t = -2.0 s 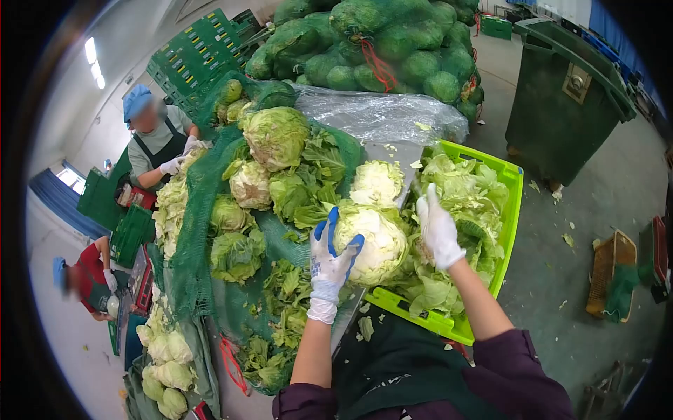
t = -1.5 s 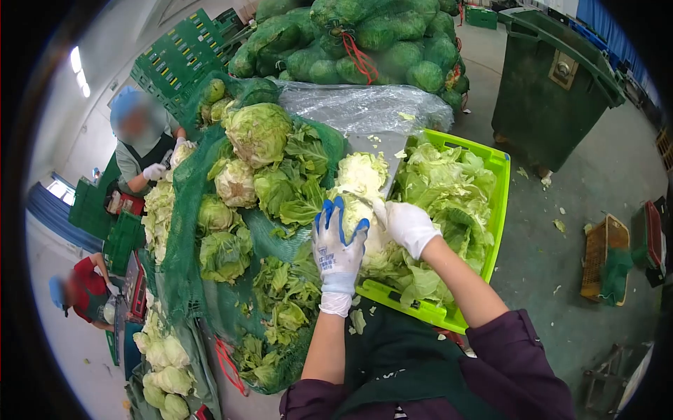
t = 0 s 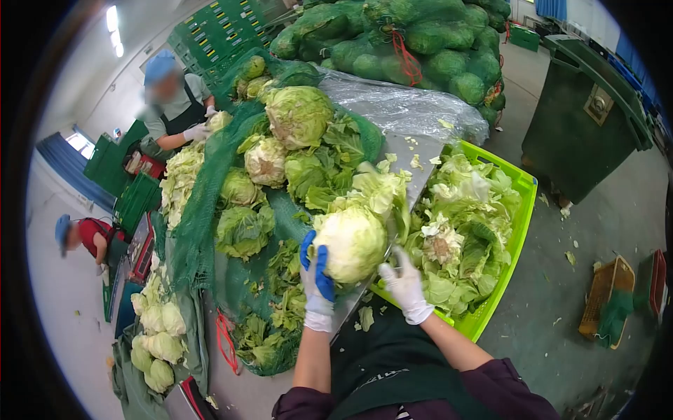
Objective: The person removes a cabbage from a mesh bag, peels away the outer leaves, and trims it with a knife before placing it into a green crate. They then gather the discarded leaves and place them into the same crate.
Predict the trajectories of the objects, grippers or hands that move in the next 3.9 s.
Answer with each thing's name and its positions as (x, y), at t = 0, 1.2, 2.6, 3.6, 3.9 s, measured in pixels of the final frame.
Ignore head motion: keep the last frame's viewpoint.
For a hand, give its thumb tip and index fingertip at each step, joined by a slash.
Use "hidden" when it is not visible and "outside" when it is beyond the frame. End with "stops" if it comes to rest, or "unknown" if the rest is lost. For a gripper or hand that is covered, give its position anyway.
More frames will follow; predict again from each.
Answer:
pale cabbage head: (350, 244) (367, 234) (381, 232) (365, 243) (376, 236)
curved knife: (390, 239) hidden (408, 180) (438, 218) hidden
left hand: (327, 251)/(318, 236) (359, 234)/(343, 212) (362, 260)/(351, 235) (340, 247)/(332, 228) (386, 237)/(371, 213)
right hand: (383, 261)/(403, 240) (430, 198)/(437, 199) (401, 210)/(405, 213) (420, 214)/(433, 207) (377, 203)/(397, 191)

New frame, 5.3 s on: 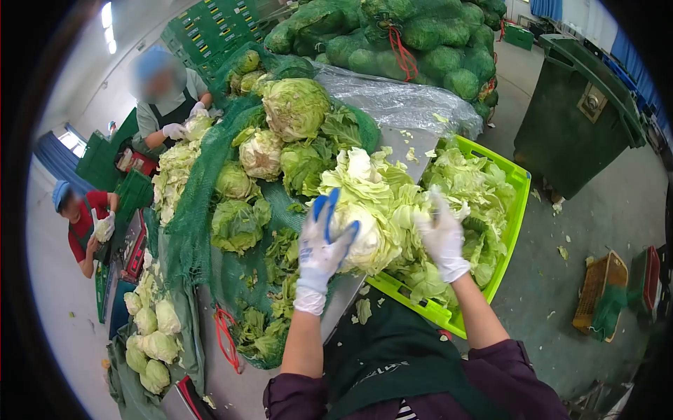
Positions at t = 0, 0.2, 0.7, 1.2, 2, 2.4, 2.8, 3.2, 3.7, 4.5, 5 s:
pale cabbage head: (357, 235) (361, 237) (348, 256) (345, 246) (313, 262) (177, 307) (142, 326) (141, 270) stops
large green cabbage head: (296, 108) (296, 108) (296, 108) (296, 108) (296, 108) (296, 108) (296, 108) (296, 108) (296, 108) (296, 119) (306, 220)
curved knife: (432, 208) (418, 203) (388, 193) hidden hidden hidden hidden hidden hidden (430, 112) (329, 173)
left hand: (356, 227)/(335, 196) (379, 244)/(362, 200) (364, 280)/(341, 242) (321, 239)/(313, 224) (345, 276)/(334, 250) (166, 329)/(169, 298) (137, 338)/(137, 328) (145, 269)/(147, 256) (288, 134)/(281, 112) (311, 140)/(306, 108) (274, 213)/(265, 199)
right hand: (412, 216)/(437, 192) (373, 212)/(391, 200) (388, 215)/(399, 214) (432, 197)/(445, 178) (465, 184)/(474, 176) (478, 192)/(485, 177) (482, 185)/(485, 180) (440, 221)/(457, 197) (399, 236)/(422, 198) (420, 137)/(431, 127) (314, 204)/(330, 175)

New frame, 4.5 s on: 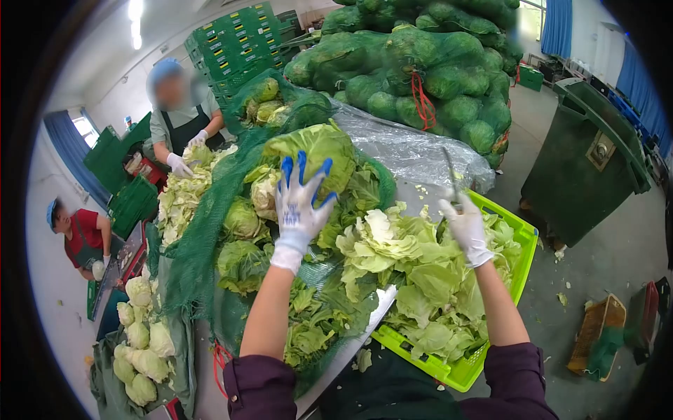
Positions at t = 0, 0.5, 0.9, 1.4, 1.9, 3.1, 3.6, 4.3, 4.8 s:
large green cabbage head: (313, 166) (314, 269) (346, 300) (353, 308) (348, 302) (347, 291) (334, 281) (374, 259) (376, 288)
curved knife: (451, 176) (345, 232) (390, 309) (404, 322) (390, 300) hidden hidden hidden (454, 237)
left hand: (331, 198)/(328, 165) (286, 268)/(276, 250) (344, 306)/(337, 268) (366, 326)/(356, 287) (341, 296)/(331, 262) (359, 283)/(342, 255) (320, 256)/(320, 239) (374, 254)/(364, 223) (377, 313)/(363, 278)
right hand: (439, 203)/(451, 192) (328, 263)/(345, 232) (381, 336)/(390, 315) (412, 336)/(416, 320) (396, 318)/(402, 312) (396, 305)/(397, 301) (381, 297)/(380, 291) (417, 271)/(423, 247) (441, 252)/(445, 255)

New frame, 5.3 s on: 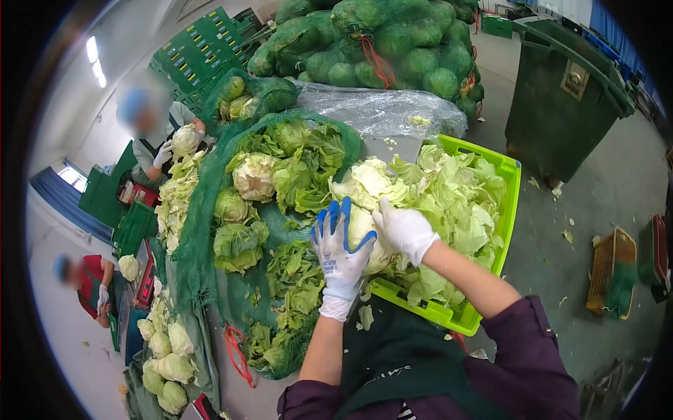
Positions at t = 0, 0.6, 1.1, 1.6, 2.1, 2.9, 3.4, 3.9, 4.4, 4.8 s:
large green cabbage head: (357, 237) (339, 256) (341, 234) (334, 243) (330, 251) (338, 269) (325, 257) (348, 248) (354, 254) (327, 261)
curved knife: (419, 186) (403, 196) hidden hidden hidden (356, 186) (345, 205) (363, 203) (377, 200) (376, 195)
left hand: (372, 235)/(344, 200) (335, 259)/(316, 232) (326, 216)/(320, 211) (323, 225)/(316, 217) (319, 252)/(311, 236) (341, 271)/(328, 252) (325, 280)/(314, 264) (347, 230)/(337, 213) (348, 238)/(338, 223) (292, 259)/(290, 246)
right hand: (376, 216)/(385, 203) (405, 211)/(409, 217) (377, 229)/(380, 212) (367, 222)/(376, 204) (373, 193)/(383, 187) (353, 199)/(369, 194) (342, 238)/(354, 233) (382, 238)/(399, 222) (382, 205)/(395, 216) (364, 254)/(378, 244)

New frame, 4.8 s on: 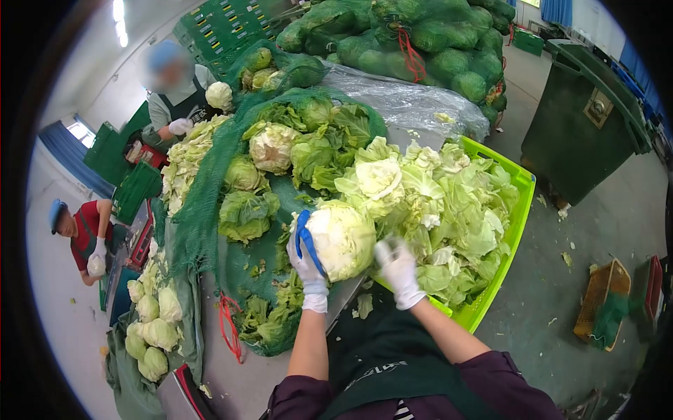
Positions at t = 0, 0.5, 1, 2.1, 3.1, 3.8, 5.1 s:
large green cabbage head: (339, 240) (370, 222) (374, 216) (379, 225) (356, 228) (354, 231) (308, 244)
curved knife: (396, 182) (398, 174) (385, 192) hidden (388, 169) (356, 177) (321, 212)
left hand: (304, 233)/(303, 220) (362, 230)/(340, 203) (387, 211)/(365, 185) (379, 226)/(376, 204) (348, 229)/(342, 215) (356, 223)/(348, 206) (300, 248)/(288, 223)
right hand: (378, 239)/(392, 231) (391, 196)/(398, 190) (398, 202)/(420, 188) (404, 177)/(414, 186) (394, 177)/(401, 187) (354, 200)/(372, 190) (333, 237)/(338, 225)

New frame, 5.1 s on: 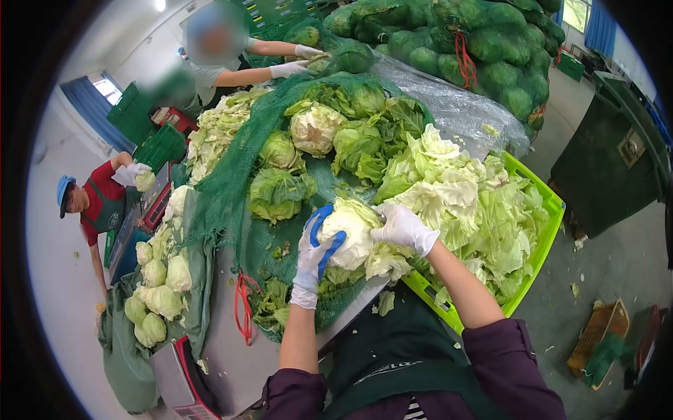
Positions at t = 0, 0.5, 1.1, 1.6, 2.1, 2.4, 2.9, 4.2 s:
large green cabbage head: (347, 235) (346, 233) (348, 248) (320, 244) (303, 235) (309, 236) (298, 239) (300, 286)
curved knife: (364, 204) (370, 197) (377, 189) (369, 197) (341, 207) (322, 215) (364, 189) hidden
left hand: (338, 238)/(329, 211) (373, 250)/(352, 207) (372, 277)/(359, 246) (328, 263)/(295, 235) (281, 235)/(282, 221) (290, 236)/(283, 219) (270, 245)/(283, 227) (279, 298)/(285, 274)
right hand: (374, 232)/(379, 220) (364, 220)/(380, 197) (363, 206)/(374, 193) (369, 216)/(374, 196) (369, 228)/(376, 221) (332, 226)/(338, 208) (357, 194)/(366, 175) (289, 283)/(287, 236)

